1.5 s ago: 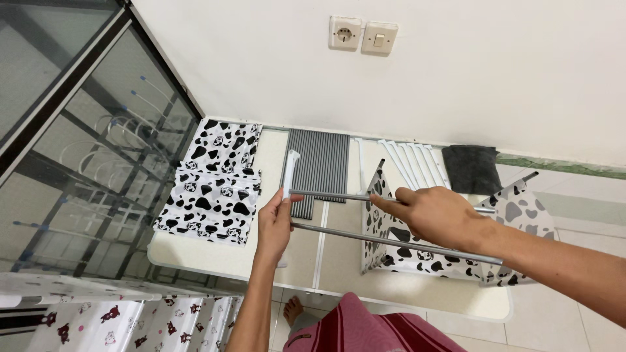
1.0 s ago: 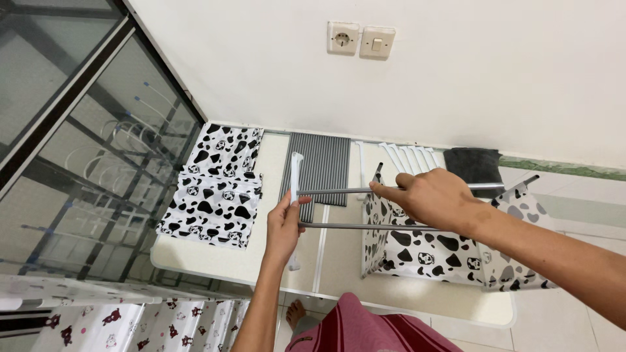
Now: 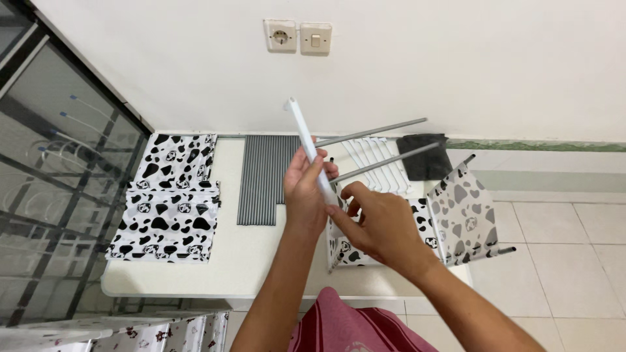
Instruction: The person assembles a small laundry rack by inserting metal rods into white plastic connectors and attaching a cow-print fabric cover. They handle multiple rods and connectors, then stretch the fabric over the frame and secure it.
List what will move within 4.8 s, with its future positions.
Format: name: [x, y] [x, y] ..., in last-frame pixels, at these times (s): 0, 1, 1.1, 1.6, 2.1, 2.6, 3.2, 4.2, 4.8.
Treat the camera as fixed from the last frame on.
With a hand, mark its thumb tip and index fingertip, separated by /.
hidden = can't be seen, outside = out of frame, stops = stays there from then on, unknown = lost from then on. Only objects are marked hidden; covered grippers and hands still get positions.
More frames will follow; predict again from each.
white plastic connector with two metal rods: [315, 161] [400, 168] [388, 175] [376, 198] [361, 194] [355, 194] [358, 194] stops
partly assembled cow-print rack: [421, 225] [421, 225] [421, 225] [354, 209] [371, 210] [372, 207] [372, 209] [376, 212] [371, 203]
left hand: [319, 159]/[316, 142] [348, 231]/[356, 213] [345, 253]/[355, 236] [353, 257]/[360, 251] [355, 259]/[362, 256] stops
right hand: [331, 211]/[343, 198] [382, 197]/[393, 181] [372, 204]/[382, 189] [361, 222]/[376, 209] [354, 220]/[368, 207] [351, 216]/[365, 203] [354, 215]/[367, 204] [359, 205]/[367, 211] [358, 209]/[370, 210]

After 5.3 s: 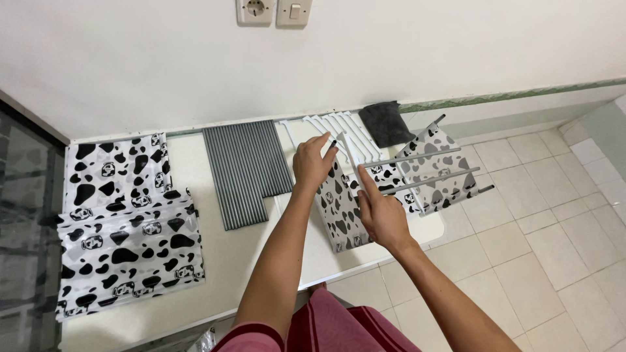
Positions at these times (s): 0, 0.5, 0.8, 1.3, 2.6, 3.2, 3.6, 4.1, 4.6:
white plastic connector with two metal rods: [358, 176] [355, 174] [354, 174] [354, 176] [352, 191] [345, 197] [346, 187] [349, 187] [353, 200]
partly assembled cow-print rack: [389, 183] [389, 185] [388, 186] [386, 186] [378, 197] stops
left hand: [336, 148]/[329, 133] [337, 146]/[335, 144] [336, 146]/[335, 143] [336, 149]/[338, 143] [334, 134]/[339, 141] [332, 136]/[337, 142] [333, 130]/[334, 151] [331, 130]/[329, 153] [337, 130]/[332, 132]
right hand: [360, 195]/[363, 167] [358, 197]/[360, 169] [358, 196]/[361, 168] [356, 198]/[356, 170] [380, 237]/[356, 227] [362, 249]/[351, 256] [366, 222]/[357, 222] [372, 210]/[358, 231] [358, 247]/[365, 233]

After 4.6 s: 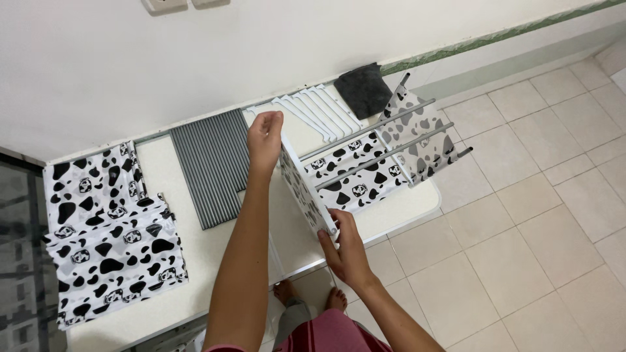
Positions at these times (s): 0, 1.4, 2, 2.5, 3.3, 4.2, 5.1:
white plastic connector with two metal rods: [307, 183] [301, 169] [303, 182] stops
cow-print fabric sheet: [118, 262] [118, 262] [118, 262] [118, 262] [118, 262] [115, 269] [221, 278]
gray metal rod: hidden hidden hidden [190, 187] [178, 183] [231, 174] [203, 231]
left hand: [279, 111]/[280, 113] [357, 181]/[332, 152] [226, 246]/[234, 248] [183, 230]/[183, 231] [209, 224]/[202, 230] [170, 223]/[163, 220] [203, 249]/[210, 249]
right hand: [320, 231]/[329, 215] [328, 243]/[344, 238] [286, 284]/[299, 284] [251, 241]/[259, 245] [236, 229]/[243, 234] [249, 211]/[249, 217] [236, 282]/[230, 256]

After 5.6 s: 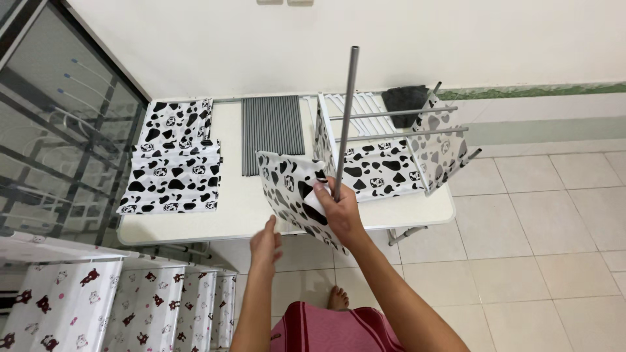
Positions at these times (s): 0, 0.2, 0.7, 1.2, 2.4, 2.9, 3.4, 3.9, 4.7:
cow-print fabric sheet: [298, 196] [295, 207] [261, 228] [260, 181] [262, 154] [243, 165] [191, 164] [163, 174] [146, 173]
gray metal rod: [346, 122] [371, 130] [342, 170] [343, 205] [315, 205] [237, 189] [179, 181] [164, 182] [154, 183]
left hand: [273, 217]/[279, 232] [287, 229]/[304, 236] [256, 232]/[253, 220] [230, 162]/[235, 155] [252, 161]/[257, 153] [226, 175]/[236, 165] [184, 175]/[204, 167] [173, 177]/[196, 182] [162, 178]/[183, 182]
right hand: [317, 185]/[315, 193] [325, 195]/[320, 197] [328, 211]/[330, 223] [400, 224]/[390, 220] [349, 222]/[341, 217] [300, 222]/[300, 228] [244, 210]/[244, 219] [227, 209]/[226, 218] [216, 210]/[221, 222]

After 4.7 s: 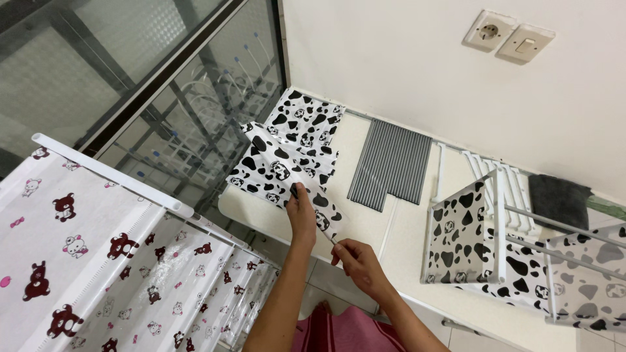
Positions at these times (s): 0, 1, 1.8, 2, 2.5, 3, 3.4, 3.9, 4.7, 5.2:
cow-print fabric sheet: [291, 176] [267, 178] [267, 191] [276, 185] [318, 193] [333, 207] [338, 204] [309, 170] [302, 159] [313, 142]
gray metal rod: [292, 188] [257, 180] [257, 197] [268, 191] [297, 196] [297, 207] hidden hidden hidden hidden
gray metal rod: hidden [364, 164] [368, 160] [367, 163] [391, 168] [414, 129] [305, 136] [368, 191] [387, 223] [375, 211]
left hand: [299, 185]/[312, 196] [279, 195]/[279, 202] [277, 206]/[279, 215] [288, 199]/[288, 201] [300, 206]/[311, 197] [309, 218]/[312, 212] [336, 203]/[336, 216] [301, 165]/[305, 172] [294, 151]/[298, 156] [305, 142]/[307, 162]
right hand: [336, 245]/[332, 256] [351, 205]/[352, 206] [346, 195]/[343, 202] [355, 205]/[352, 204] [350, 214]/[345, 221] [364, 205]/[383, 206] [341, 219]/[351, 217] [419, 259]/[415, 259] [446, 272]/[444, 269] [419, 254]/[420, 256]

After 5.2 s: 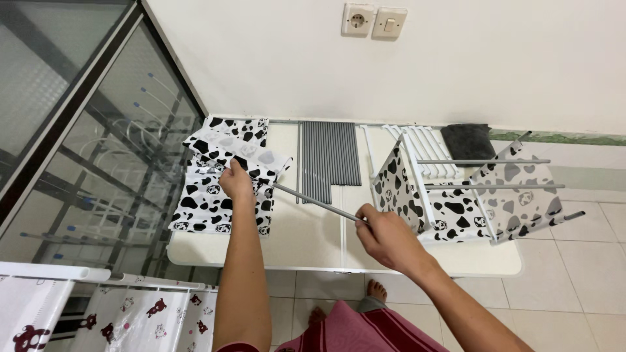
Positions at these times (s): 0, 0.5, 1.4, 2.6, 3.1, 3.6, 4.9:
cow-print fabric sheet: [240, 156] [271, 156] [271, 161] [380, 110] [487, 86] [493, 142] [484, 192]
gray metal rod: hidden hidden hidden [335, 126] [441, 120] [477, 186] [496, 228]
gray metal rod: [308, 198] [290, 189] [269, 169] [438, 92] [551, 66] [515, 96] [463, 149]
left hand: [232, 159]/[241, 177] [259, 153]/[269, 171] [263, 157]/[271, 179] [347, 161]/[313, 124] [461, 133]/[456, 129] [479, 174]/[467, 172] [471, 217]/[463, 229]
right hand: [358, 222]/[361, 223] [305, 202]/[311, 200] [306, 196]/[307, 200] [453, 163]/[448, 160] [579, 128]/[567, 123] [578, 131]/[562, 126] [524, 147]/[509, 146]

